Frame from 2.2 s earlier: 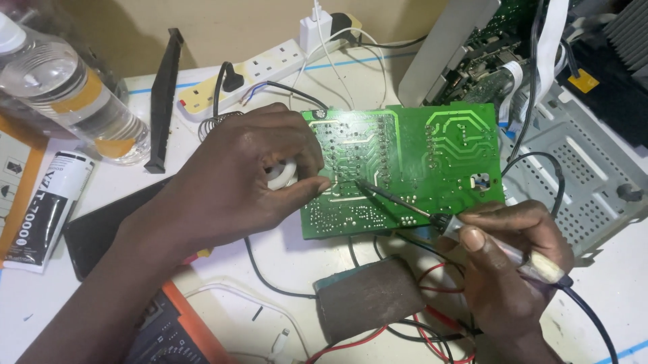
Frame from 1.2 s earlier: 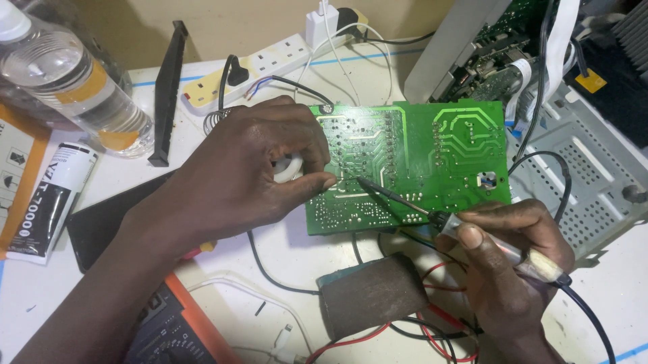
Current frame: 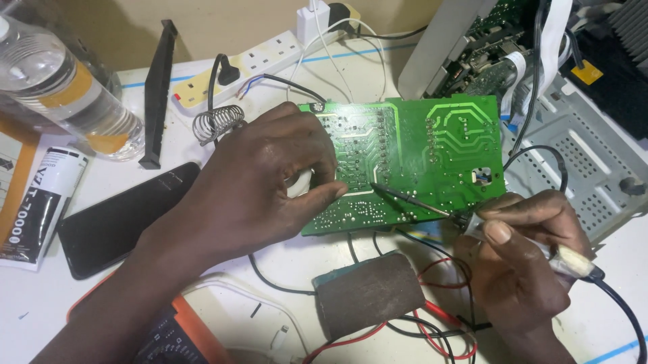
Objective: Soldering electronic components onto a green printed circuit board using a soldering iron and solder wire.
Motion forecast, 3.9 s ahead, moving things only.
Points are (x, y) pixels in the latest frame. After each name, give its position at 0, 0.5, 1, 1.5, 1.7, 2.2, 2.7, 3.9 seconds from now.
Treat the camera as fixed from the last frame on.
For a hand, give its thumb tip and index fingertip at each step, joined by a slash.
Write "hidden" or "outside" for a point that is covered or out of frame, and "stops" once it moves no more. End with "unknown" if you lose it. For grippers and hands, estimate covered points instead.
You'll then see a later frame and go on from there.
right hand: (501, 231)/(508, 224) (493, 233)/(501, 223) (488, 240)/(497, 224) (484, 242)/(495, 227) (491, 243)/(501, 226) (490, 241)/(495, 225) (490, 238)/(495, 224) (494, 228)/(504, 219)

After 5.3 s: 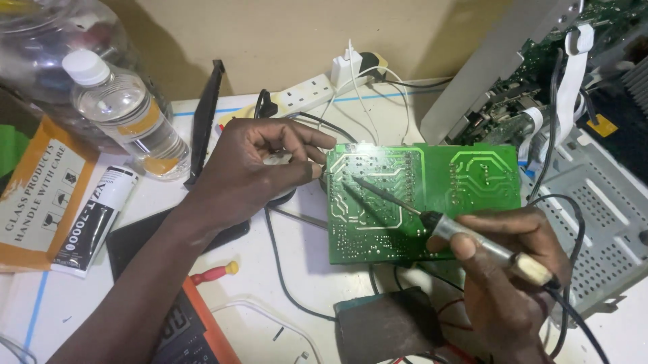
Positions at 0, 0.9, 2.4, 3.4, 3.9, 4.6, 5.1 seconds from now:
soldering iron: (463, 236) (463, 221) (455, 221) (467, 225) (446, 245) (440, 250) (439, 249)
white spool of solder wire: (280, 174) (296, 167) (296, 167) (297, 180) (282, 180) (271, 188) (272, 186)
left hand: (318, 168)/(303, 175) (344, 163)/(330, 175) (341, 163)/(328, 176) (323, 168)/(313, 175) (306, 174)/(295, 180) (314, 197)/(302, 195) (315, 198)/(302, 195)
right hand: (464, 242)/(474, 227) (466, 223)/(474, 217) (461, 223)/(471, 216) (474, 233)/(485, 222) (449, 250)/(454, 236) (446, 252)/(448, 241) (445, 253)/(447, 241)

